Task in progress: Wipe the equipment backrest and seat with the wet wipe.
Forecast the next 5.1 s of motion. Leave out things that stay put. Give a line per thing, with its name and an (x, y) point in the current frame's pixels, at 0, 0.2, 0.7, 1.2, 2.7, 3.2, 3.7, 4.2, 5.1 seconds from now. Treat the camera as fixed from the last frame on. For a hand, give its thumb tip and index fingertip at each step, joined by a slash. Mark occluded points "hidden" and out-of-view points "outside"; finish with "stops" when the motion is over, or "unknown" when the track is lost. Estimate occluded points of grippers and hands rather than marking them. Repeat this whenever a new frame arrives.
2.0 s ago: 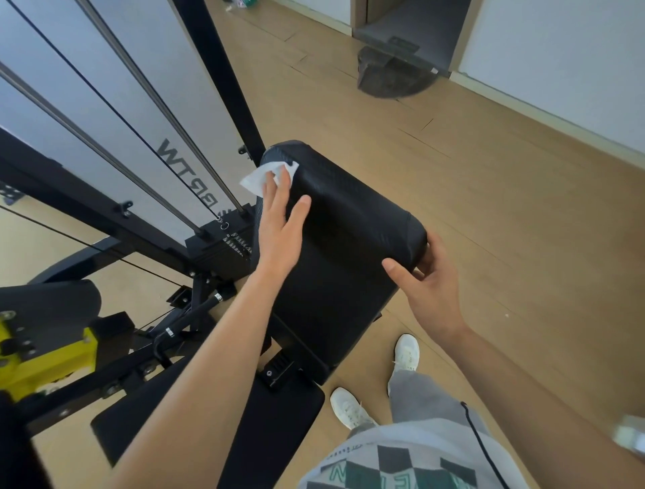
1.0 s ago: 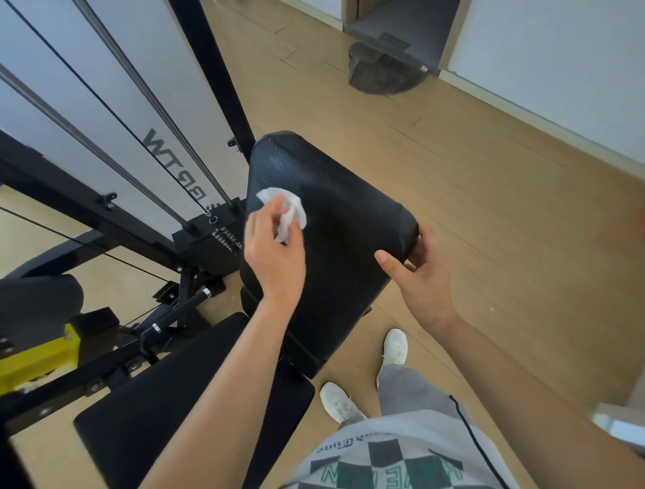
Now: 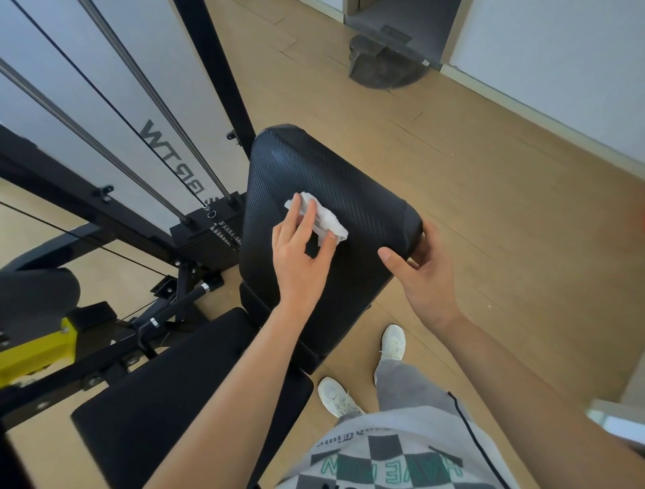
white wet wipe: (319, 217) (337, 242) (301, 206) (319, 221) (294, 203) (345, 238) (279, 246) (321, 270) (315, 327)
left hand: (329, 232)/(309, 201) (356, 257)/(330, 226) (317, 214)/(298, 197) (339, 237)/(323, 206) (320, 226)/(302, 187) (360, 275)/(357, 229) (302, 268)/(278, 236) (353, 300)/(325, 257) (340, 347)/(329, 320)
right hand: (382, 250)/(399, 220) (382, 249)/(401, 219) (382, 248)/(402, 218) (381, 249)/(401, 217) (389, 250)/(401, 223) (396, 249)/(398, 226) (370, 278)/(387, 256) stops

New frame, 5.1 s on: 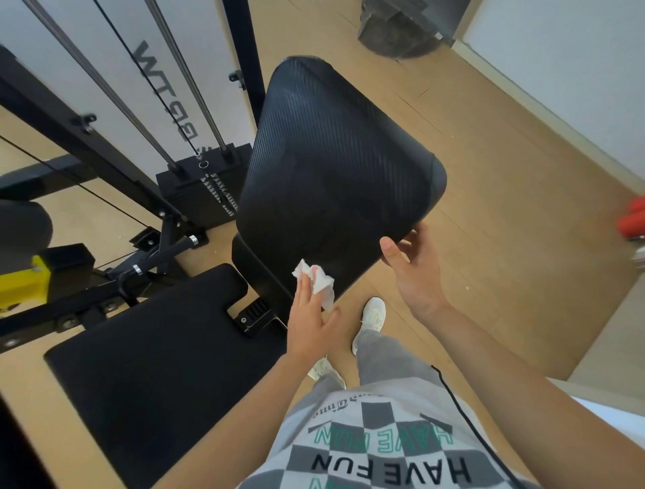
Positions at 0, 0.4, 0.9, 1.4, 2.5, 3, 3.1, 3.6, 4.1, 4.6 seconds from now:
white wet wipe: (315, 282) (342, 252) (314, 266) (326, 273) (313, 261) (308, 289) (311, 287) (330, 210) (274, 186) (267, 172)
left hand: (340, 303)/(329, 277) (341, 246)/(338, 238) (312, 256)/(307, 252) (329, 270)/(330, 262) (315, 263)/(311, 256) (312, 290)/(309, 285) (315, 287)/(312, 282) (327, 215)/(324, 205) (275, 184)/(273, 181) (267, 169)/(266, 165)
right hand: (381, 235)/(399, 218) (381, 235)/(399, 218) (382, 234)/(401, 215) (382, 234)/(400, 215) (348, 282)/(357, 266) (353, 275)/(370, 252) (352, 275)/(370, 252) (351, 273)/(365, 252) stops

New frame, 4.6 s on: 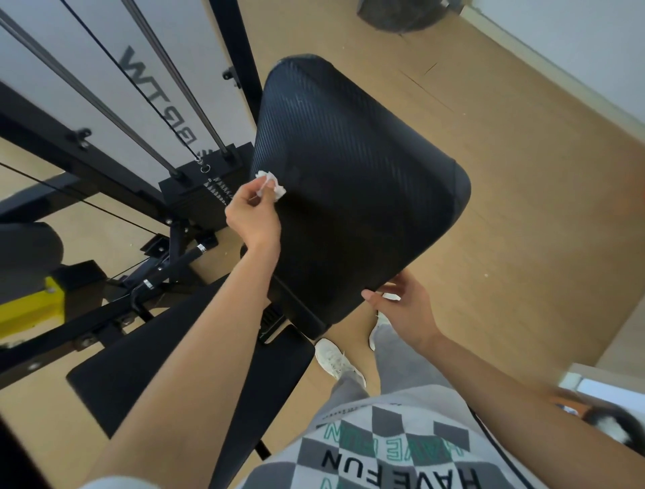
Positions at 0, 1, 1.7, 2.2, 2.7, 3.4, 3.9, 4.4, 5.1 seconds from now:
white wet wipe: (269, 186) (321, 272) (310, 287) (300, 255) (335, 272) (333, 287) (311, 277) (288, 286) (270, 262)
left hand: (269, 183)/(267, 178) (322, 270)/(319, 267) (308, 283)/(306, 280) (302, 253)/(298, 249) (335, 273)/(331, 268) (334, 284)/(332, 281) (310, 273)/(306, 269) (287, 281)/(285, 279) (275, 267)/(265, 254)
right hand: (366, 288)/(378, 267) (364, 288)/(377, 266) (359, 292)/(374, 271) (359, 291)/(373, 271) (360, 292)/(373, 271) (353, 297)/(370, 277) stops

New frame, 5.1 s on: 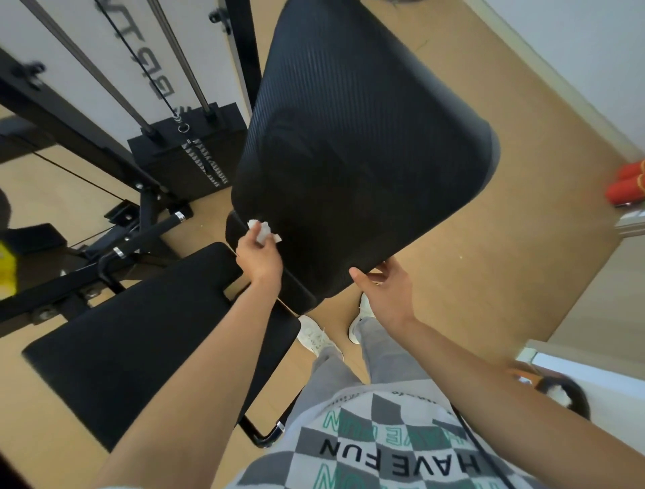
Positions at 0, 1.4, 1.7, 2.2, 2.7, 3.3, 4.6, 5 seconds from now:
white wet wipe: (264, 232) (301, 301) (303, 289) (301, 306) (287, 302) (273, 297) (277, 307) (274, 305)
left hand: (269, 236)/(259, 222) (298, 306)/(301, 302) (305, 292)/(306, 287) (298, 307)/(298, 303) (292, 303)/(281, 301) (277, 340)/(243, 347) (281, 335)/(239, 347) (280, 334)/(239, 346)
right hand: (353, 266)/(367, 253) (350, 271)/(366, 255) (349, 272)/(366, 254) (325, 322)/(326, 320) (283, 298)/(280, 300) (273, 289)/(266, 293) (293, 302)/(280, 309) (287, 310)/(282, 308)

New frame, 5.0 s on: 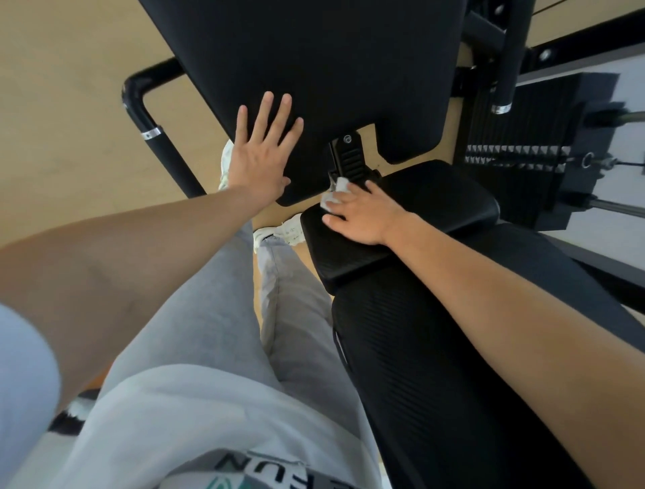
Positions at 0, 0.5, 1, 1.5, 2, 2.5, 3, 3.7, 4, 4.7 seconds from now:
white wet wipe: (335, 196) (391, 174) (406, 187) (397, 192) (394, 196) (364, 212) (362, 220) (351, 231) (355, 249) (470, 199)
left hand: (285, 179)/(297, 116) (286, 180)/(296, 117) (336, 222)/(331, 204) (333, 228)/(328, 211) (328, 231)/(307, 211) (319, 236)/(310, 215) (314, 236)/(313, 217) (310, 234)/(313, 217) stops
right hand: (324, 217)/(322, 201) (375, 202)/(378, 178) (396, 216)/(390, 196) (394, 214)/(389, 203) (387, 224)/(382, 208) (359, 241)/(353, 222) (360, 247)/(352, 229) (353, 260)/(338, 235) (353, 282)/(341, 254) (459, 226)/(449, 203)

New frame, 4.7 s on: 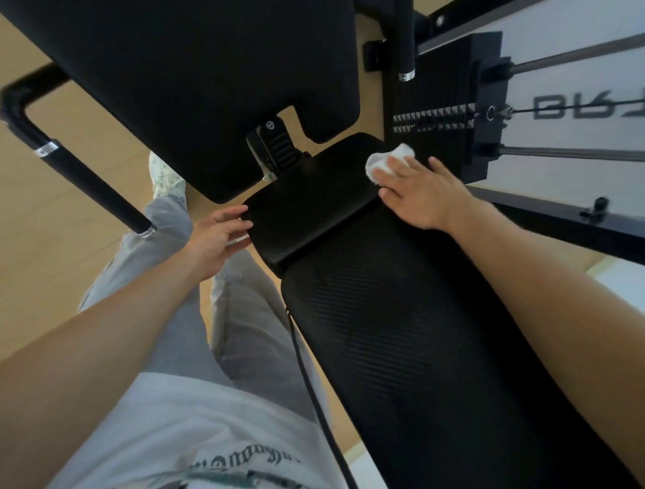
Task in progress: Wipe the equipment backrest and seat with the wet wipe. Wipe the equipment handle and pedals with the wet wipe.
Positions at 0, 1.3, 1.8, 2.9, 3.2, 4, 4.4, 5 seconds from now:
white wet wipe: (389, 163) (270, 235) (261, 197) (112, 214) (85, 189) (66, 157) (99, 191) (84, 173)
left hand: (247, 225)/(248, 209) (265, 240)/(263, 240) (254, 200)/(254, 204) (77, 209)/(85, 215) (61, 192)/(65, 195) (51, 172)/(47, 175) (75, 199)/(82, 195) (79, 197)/(69, 183)
right hand: (384, 189)/(373, 170) (278, 231)/(271, 231) (270, 196)/(263, 194) (145, 200)/(140, 194) (100, 203)/(106, 177) (83, 154)/(73, 156) (102, 195)/(102, 188) (82, 173)/(78, 166)

